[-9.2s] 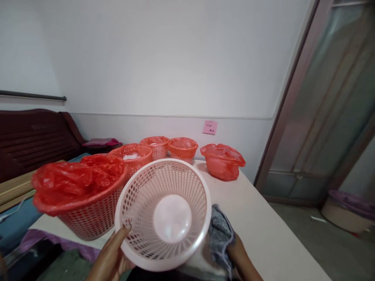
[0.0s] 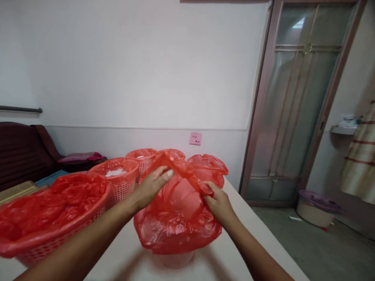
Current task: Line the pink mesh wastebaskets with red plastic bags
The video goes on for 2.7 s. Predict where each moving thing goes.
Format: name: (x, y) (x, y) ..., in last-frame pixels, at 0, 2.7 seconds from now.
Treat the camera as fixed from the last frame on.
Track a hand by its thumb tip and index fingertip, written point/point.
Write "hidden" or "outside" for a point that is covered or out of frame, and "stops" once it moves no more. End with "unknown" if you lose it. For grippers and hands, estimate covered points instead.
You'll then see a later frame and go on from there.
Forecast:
red plastic bag: (178, 207) (186, 193)
right hand: (203, 195)/(197, 186) (219, 170)/(219, 169)

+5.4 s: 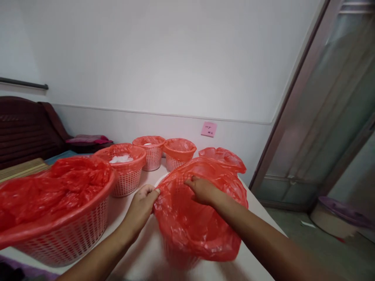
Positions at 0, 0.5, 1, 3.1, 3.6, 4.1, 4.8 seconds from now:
pale pink mesh wastebasket: (180, 248) (184, 229) (194, 249) stops
red plastic bag: (198, 212) (191, 206) (195, 207) (206, 215) (208, 215) (203, 208) (203, 211)
left hand: (161, 187)/(156, 198) (164, 183)/(159, 182) (152, 197)/(150, 199) (180, 202)/(177, 199) (190, 180)/(189, 184) (171, 195)/(167, 197) (156, 220)/(158, 216)

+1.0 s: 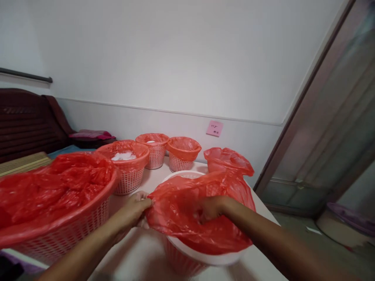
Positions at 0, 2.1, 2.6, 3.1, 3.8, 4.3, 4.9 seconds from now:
red plastic bag: (202, 212) (215, 223) (217, 224) (212, 215) (211, 219) (210, 221) (210, 227)
left hand: (156, 200)/(153, 202) (188, 209)/(184, 204) (198, 184)/(197, 188) (177, 199)/(172, 202) (159, 226)/(162, 222) (161, 228)/(166, 226) (168, 241)/(170, 239)
right hand: (202, 222)/(197, 220) (269, 259)/(248, 238) (265, 275)/(250, 262) (276, 263)/(263, 255) outside/(265, 268) outside/(257, 274) outside

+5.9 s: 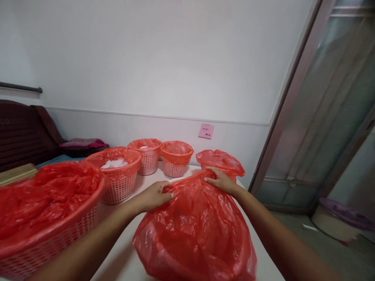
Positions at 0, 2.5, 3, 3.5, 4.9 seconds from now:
pale pink mesh wastebasket: (193, 246) (195, 232) (205, 239) (202, 240) (206, 248)
red plastic bag: (196, 230) (197, 231) (209, 236) (208, 235) (200, 241)
left hand: (178, 195)/(176, 193) (150, 191)/(157, 201) (172, 231)/(171, 225) (166, 229)/(169, 222) (156, 232)/(158, 224)
right hand: (206, 177)/(206, 170) (216, 187)/(217, 194) unknown

